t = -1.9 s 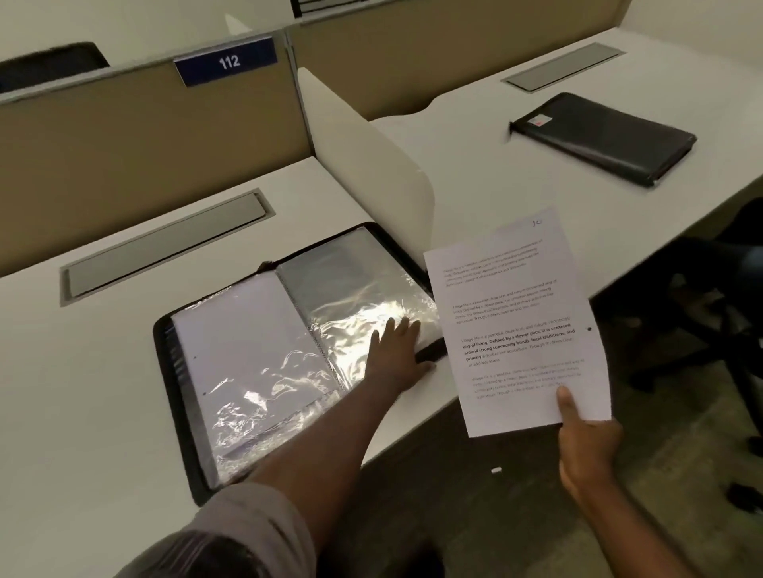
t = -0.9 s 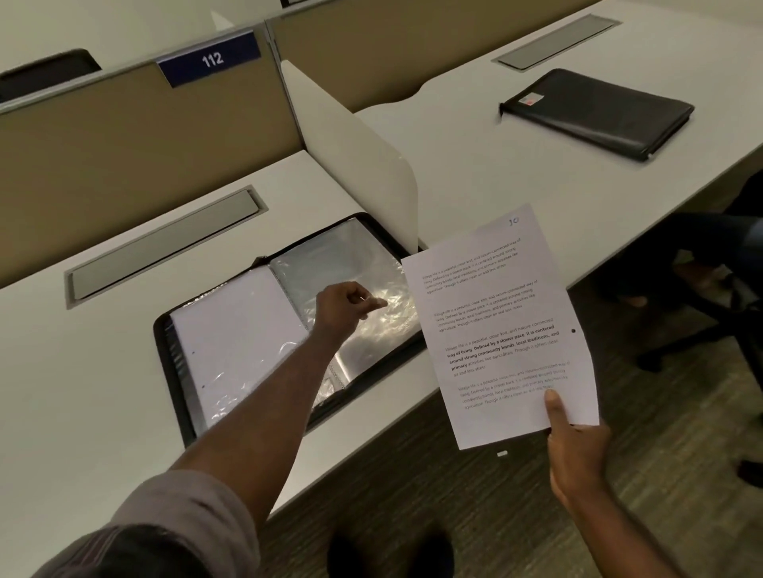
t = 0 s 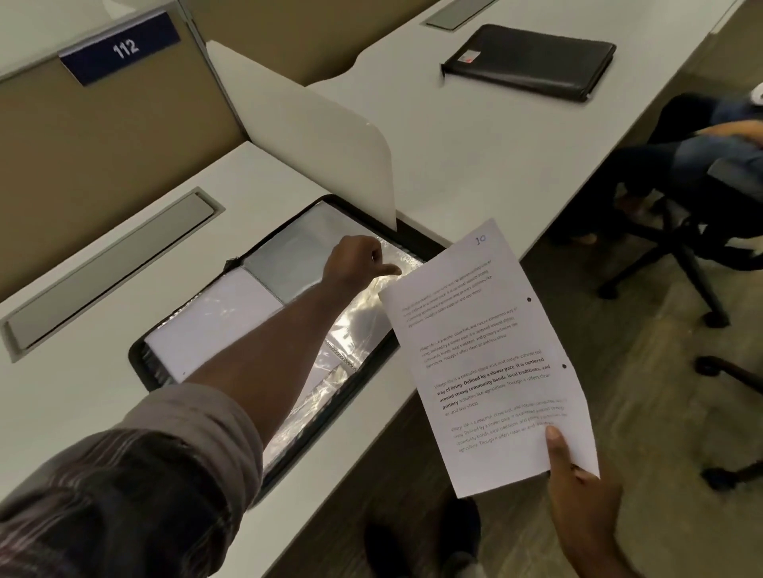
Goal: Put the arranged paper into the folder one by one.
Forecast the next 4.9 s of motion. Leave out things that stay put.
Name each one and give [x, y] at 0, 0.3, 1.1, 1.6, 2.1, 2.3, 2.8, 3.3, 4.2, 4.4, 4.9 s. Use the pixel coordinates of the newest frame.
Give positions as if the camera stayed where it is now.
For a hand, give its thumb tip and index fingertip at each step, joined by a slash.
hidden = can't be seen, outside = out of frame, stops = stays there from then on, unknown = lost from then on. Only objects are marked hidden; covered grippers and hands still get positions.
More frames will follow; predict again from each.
printed white paper sheet: [491, 361] [466, 369] [417, 378] [432, 381] [425, 381] [419, 381] [419, 373] [416, 377] [432, 364] [431, 366] [427, 356]
left hand: [398, 273]/[373, 268] [397, 274]/[371, 271] [384, 276]/[390, 259] [385, 293]/[379, 284] [391, 282]/[392, 279] [394, 264]/[393, 265] [374, 258]/[375, 258] [389, 263]/[390, 263] [411, 310]/[389, 284] [413, 306]/[390, 272] [391, 301]/[386, 297]
right hand: [548, 431]/[555, 430] [516, 447]/[518, 441] [458, 433]/[458, 427] [534, 402]/[479, 384] [438, 306]/[436, 311] [416, 305]/[416, 313] [406, 284]/[415, 287] [399, 291]/[404, 290] [493, 391]/[498, 382] [492, 392]/[488, 390] [494, 369]/[490, 367]

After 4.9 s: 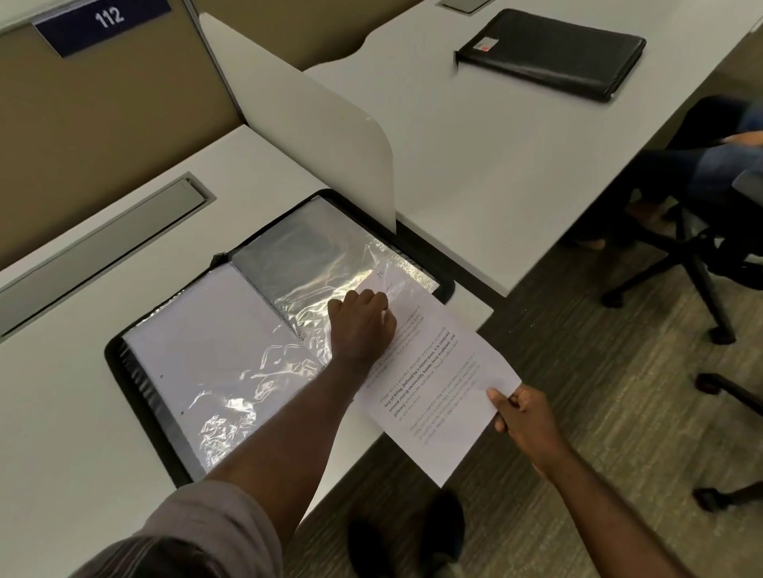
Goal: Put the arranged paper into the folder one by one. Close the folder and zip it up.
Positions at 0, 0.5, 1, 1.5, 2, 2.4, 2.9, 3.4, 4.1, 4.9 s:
printed white paper sheet: [420, 372] [390, 343] [328, 282] [324, 282] [324, 274] [324, 274] [290, 299] [126, 416] hidden hidden
black zip folder with plastic sleeves: [286, 334] [286, 334] [286, 334] [286, 334] [286, 334] [284, 329] [234, 358] [64, 498] [17, 524] [171, 407]
left hand: [385, 312]/[380, 306] [387, 316]/[388, 316] [387, 306]/[388, 310] [327, 330]/[306, 322] [188, 447]/[178, 441] [173, 461]/[165, 469] [93, 481]/[118, 487] outside outside [107, 441]/[72, 451]
right hand: [490, 393]/[486, 391] [450, 363]/[449, 363] [388, 307]/[399, 296] [375, 301]/[395, 273] [301, 382]/[292, 367] [222, 502]/[221, 420] [110, 531]/[150, 441] outside [115, 444]/[137, 398] [165, 367]/[169, 349]

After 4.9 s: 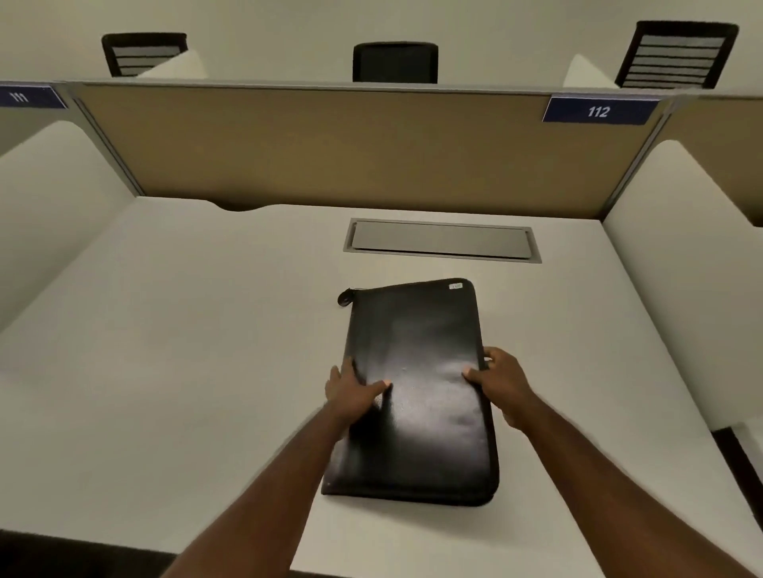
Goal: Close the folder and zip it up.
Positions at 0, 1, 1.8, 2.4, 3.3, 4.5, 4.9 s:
black zip folder with plastic sleeves: [417, 387] [327, 306] [269, 332] [260, 330] [275, 326] [319, 324] [293, 349]
left hand: [392, 381]/[357, 360] [259, 290]/[248, 273] [163, 245]/[173, 229] [101, 195]/[141, 211] [79, 202]/[71, 206] [258, 301]/[258, 277] [253, 309]/[249, 297]
right hand: [462, 371]/[469, 358] [360, 292]/[389, 250] [79, 221]/[122, 202] [109, 204]/[109, 195] [352, 184]/[360, 195] [252, 262]/[252, 273] [262, 274]/[270, 284]

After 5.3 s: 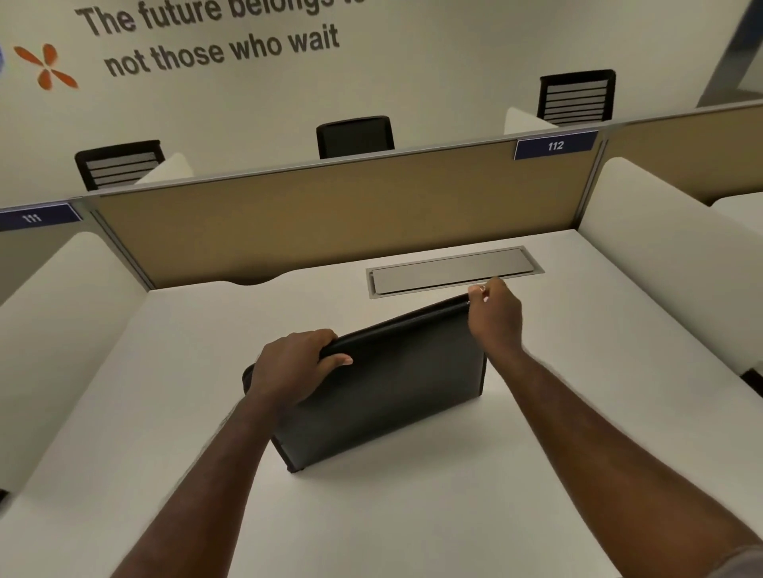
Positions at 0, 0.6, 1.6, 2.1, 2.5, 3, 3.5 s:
black zip folder with plastic sleeves: [376, 384] [368, 387] [365, 347] [333, 297] [384, 337] [567, 347] [650, 360]
left hand: [350, 350]/[336, 346] [339, 349]/[330, 343] [341, 307]/[335, 290] [293, 344]/[259, 333] [335, 371]/[328, 373] [535, 376]/[516, 369] [626, 389]/[600, 393]
right hand: [477, 287]/[479, 300] [482, 352]/[481, 354] [369, 325]/[388, 308] [387, 280]/[398, 273] [430, 345]/[452, 332] [618, 356]/[632, 350] [695, 365]/[706, 363]

